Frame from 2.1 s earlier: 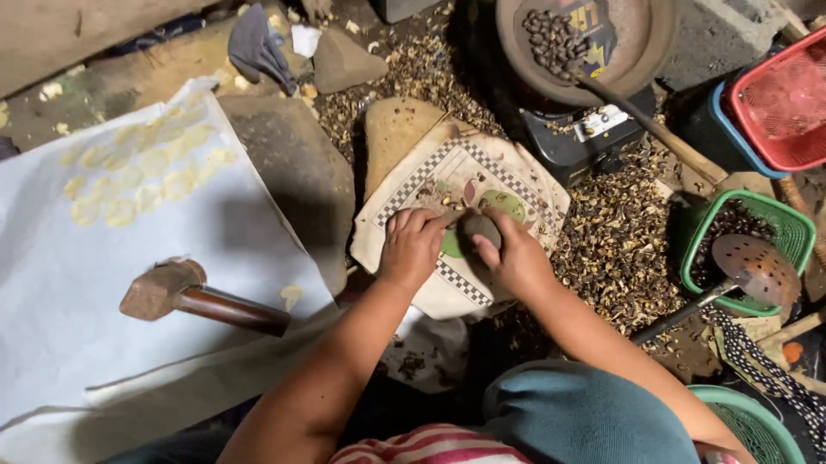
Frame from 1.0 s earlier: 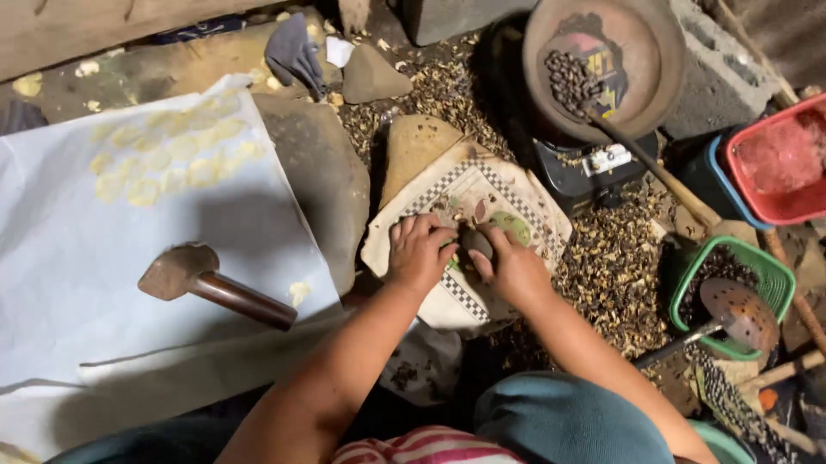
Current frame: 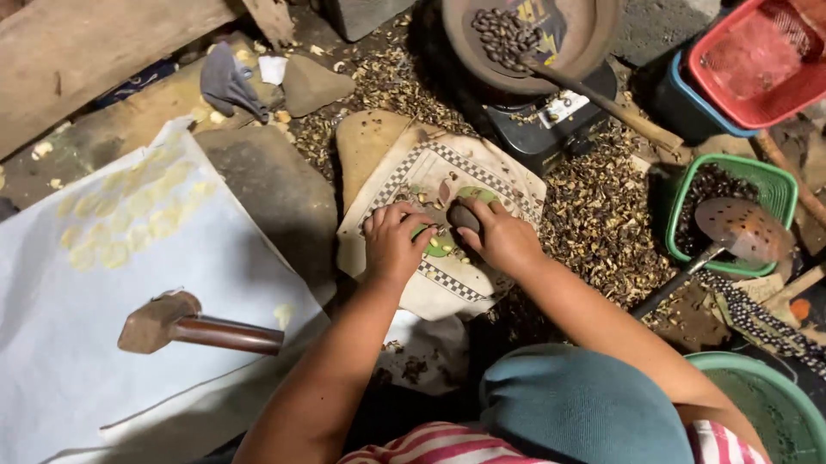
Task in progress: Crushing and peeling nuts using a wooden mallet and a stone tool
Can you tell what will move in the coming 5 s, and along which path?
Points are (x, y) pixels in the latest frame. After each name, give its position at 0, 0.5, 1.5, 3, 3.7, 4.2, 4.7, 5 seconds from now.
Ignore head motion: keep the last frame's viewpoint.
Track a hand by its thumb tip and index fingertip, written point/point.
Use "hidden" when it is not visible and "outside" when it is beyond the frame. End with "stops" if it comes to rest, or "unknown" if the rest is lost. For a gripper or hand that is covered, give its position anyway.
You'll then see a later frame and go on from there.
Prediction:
round grey stone: (465, 217) (467, 217) (449, 222) (442, 202) (503, 207) (483, 204) (511, 211) (511, 211)
left hand: (433, 236)/(431, 224) (424, 226)/(425, 211) (420, 230)/(429, 209) (418, 233)/(421, 224) (474, 224)/(470, 205) (468, 239)/(462, 200) (492, 330)/(482, 320) (478, 327)/(484, 318)
right hand: (465, 235)/(465, 202) (465, 228)/(470, 199) (453, 238)/(451, 209) (445, 211)/(447, 185) (502, 224)/(511, 193) (483, 219)/(490, 194) (536, 262)/(535, 229) (562, 274)/(560, 265)

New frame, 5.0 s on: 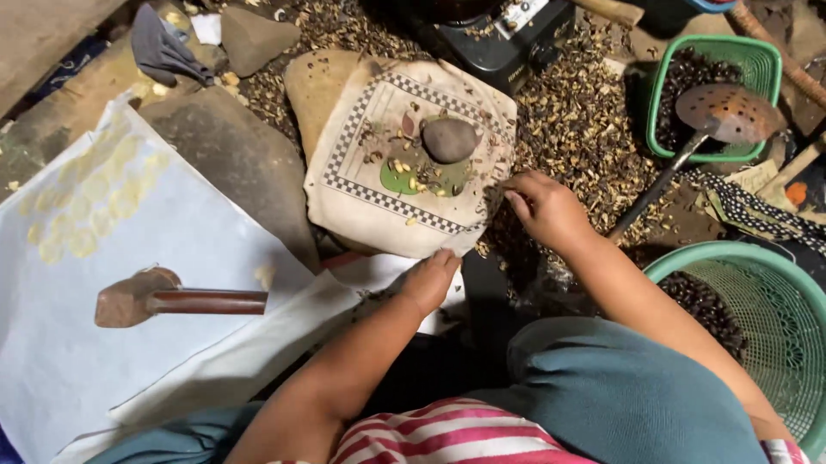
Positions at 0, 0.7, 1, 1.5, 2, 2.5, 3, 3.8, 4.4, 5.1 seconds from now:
mallet with brown handle: (170, 300) (170, 300) (170, 300) (170, 300) (170, 300) (170, 300) (170, 300) (170, 300) (202, 269) (121, 174)
handful of pale peeled kernels: (407, 174) (407, 174) (404, 185) (401, 203) (385, 203) (364, 196) (357, 182) (215, 213) hidden hidden
left hand: (452, 273)/(456, 263) (441, 276)/(442, 294) (381, 213)/(383, 204) (406, 228)/(405, 218) (372, 191)/(390, 188) (357, 175)/(369, 173) (343, 167)/(355, 169) (245, 152)/(256, 162) (122, 243)/(121, 242) (180, 194)/(169, 197)
right hand: (508, 196)/(505, 188) (449, 185)/(454, 181) (396, 180)/(397, 177) (439, 192)/(435, 180) (409, 194)/(410, 188) (420, 186)/(417, 178) (429, 201)/(428, 192) (332, 207)/(296, 175) (202, 288)/(222, 267) (112, 204)/(149, 184)

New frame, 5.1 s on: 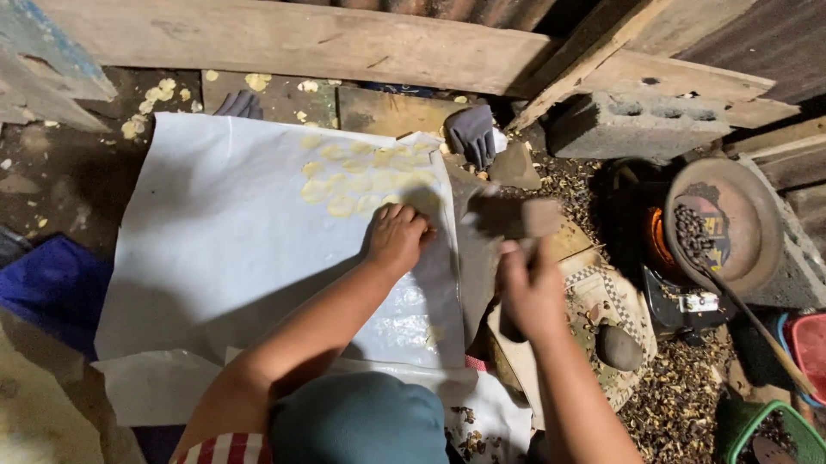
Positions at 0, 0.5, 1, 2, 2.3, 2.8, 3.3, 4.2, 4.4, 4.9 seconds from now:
mallet with brown handle: (520, 241) (449, 232) (458, 238) (439, 231) (485, 219) (424, 206) (416, 236) (396, 213) (393, 224) (410, 209)
left hand: (432, 233)/(425, 228) (396, 257)/(393, 237) (386, 239)/(384, 234) (378, 236)/(377, 211) (386, 233)/(378, 210) (350, 256)/(349, 243) (344, 248)/(348, 237) (343, 267)/(343, 255) (337, 248)/(343, 240) (339, 233)/(334, 230)
right hand: (501, 249)/(515, 254) (437, 243)/(462, 246) (440, 244)/(462, 246) (423, 240)/(444, 235) (448, 230)/(445, 239) (409, 224)/(433, 220) (407, 251)/(429, 248) (382, 229)/(407, 225) (380, 235)/(404, 226) (384, 228)/(396, 242)

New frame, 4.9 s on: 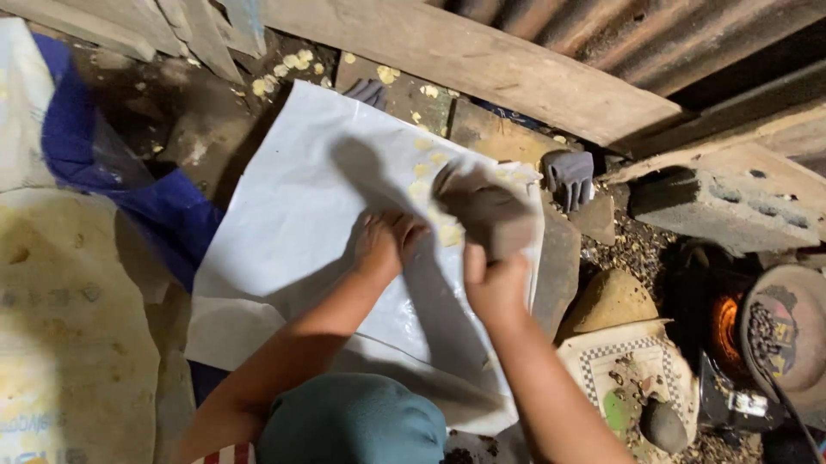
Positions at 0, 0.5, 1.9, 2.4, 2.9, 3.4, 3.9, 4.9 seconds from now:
mallet with brown handle: (490, 229) (454, 227) (497, 222) (445, 220) (406, 220) (401, 227) (408, 301) (377, 262)
wooden-handled slotted ladle: (792, 412) (792, 412) (792, 412) (792, 412) (792, 412) (792, 412) (792, 412) outside
left hand: (407, 230)/(402, 226) (386, 222)/(390, 203) (398, 235)/(391, 210) (373, 223)/(372, 210) (349, 229)/(352, 203) (353, 236)/(360, 214) (365, 225)/(348, 192) (394, 272)/(408, 251)
right hand: (466, 242)/(471, 257) (442, 237)/(456, 245) (460, 242)/(463, 236) (436, 240)/(450, 249) (399, 232)/(423, 228) (405, 255)/(425, 252) (423, 340)/(445, 327) outside

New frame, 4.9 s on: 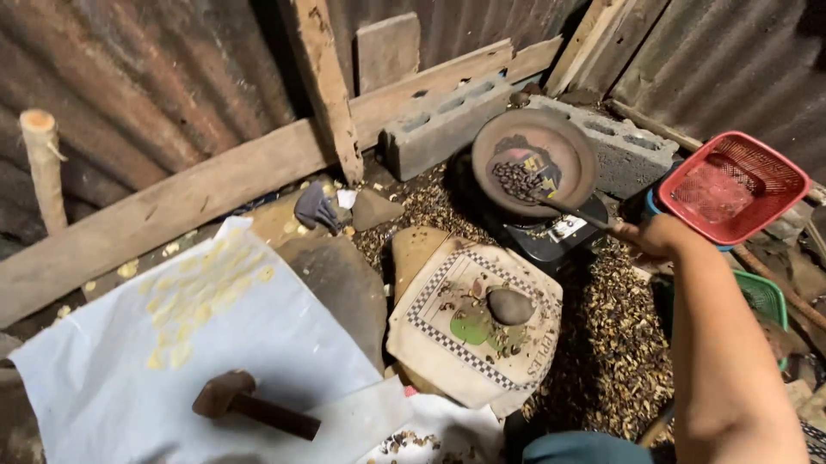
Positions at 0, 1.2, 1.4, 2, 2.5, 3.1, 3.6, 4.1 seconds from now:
round grey stone: (510, 305) (555, 274) (615, 233) (527, 313) (504, 339) (504, 339) (504, 339) (495, 348)
checker-bordered cloth with apple print: (475, 322) (492, 317) (534, 321) (488, 326) stops
wooden-handled slotted ladle: (590, 220) (661, 194) (661, 194) (661, 194) (598, 208) (597, 217) stops
dark card scoop with yellow print: (541, 174) (541, 174) (541, 174) (541, 174) (541, 174) (542, 158) (533, 153) (536, 173)
left hand: (226, 403)/(230, 376) (445, 310)/(431, 293) (548, 322)/(537, 286) (439, 290)/(426, 271) (477, 307)/(468, 279) (479, 308)/(467, 279) (478, 307)/(470, 279) (460, 303)/(470, 310)
right hand: (619, 227)/(634, 248) (554, 289)/(555, 254) (607, 251)/(619, 208) (518, 331)/(507, 311) (607, 229)/(608, 227) (514, 179)/(541, 164) (532, 160)/(531, 164) (503, 353)/(495, 317)

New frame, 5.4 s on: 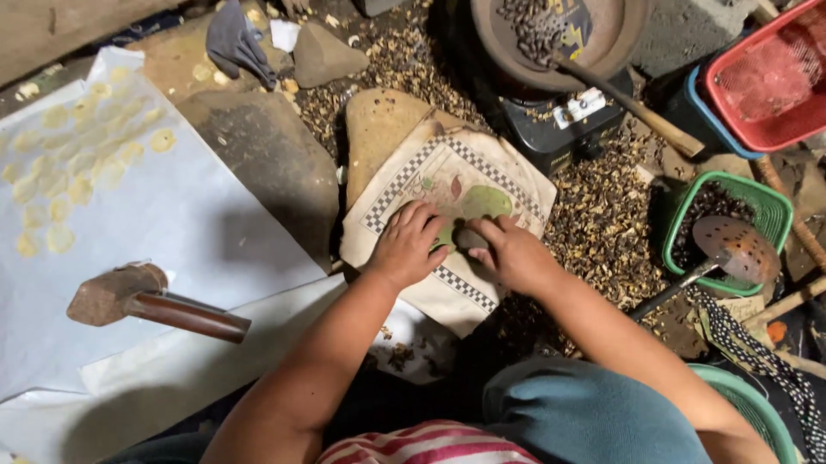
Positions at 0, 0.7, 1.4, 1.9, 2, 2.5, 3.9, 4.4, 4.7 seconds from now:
round grey stone: (474, 238) (466, 230) (457, 250) (461, 219) (460, 214) (433, 228) (442, 224) (435, 212) (422, 212)
left hand: (445, 246)/(444, 222) (441, 245)/(443, 225) (433, 239)/(431, 229) (417, 236)/(417, 219) (416, 234)/(415, 219) (414, 238)/(414, 214) (414, 235)/(410, 222) (398, 232)/(394, 222) (395, 231)/(394, 221)
right hand: (474, 254)/(471, 222) (464, 250)/(469, 218) (455, 261)/(459, 230) (459, 230)/(465, 205) (458, 229)/(466, 207) (436, 245)/(435, 216) (439, 245)/(437, 215) (429, 227)/(434, 199) (422, 234)/(423, 202)

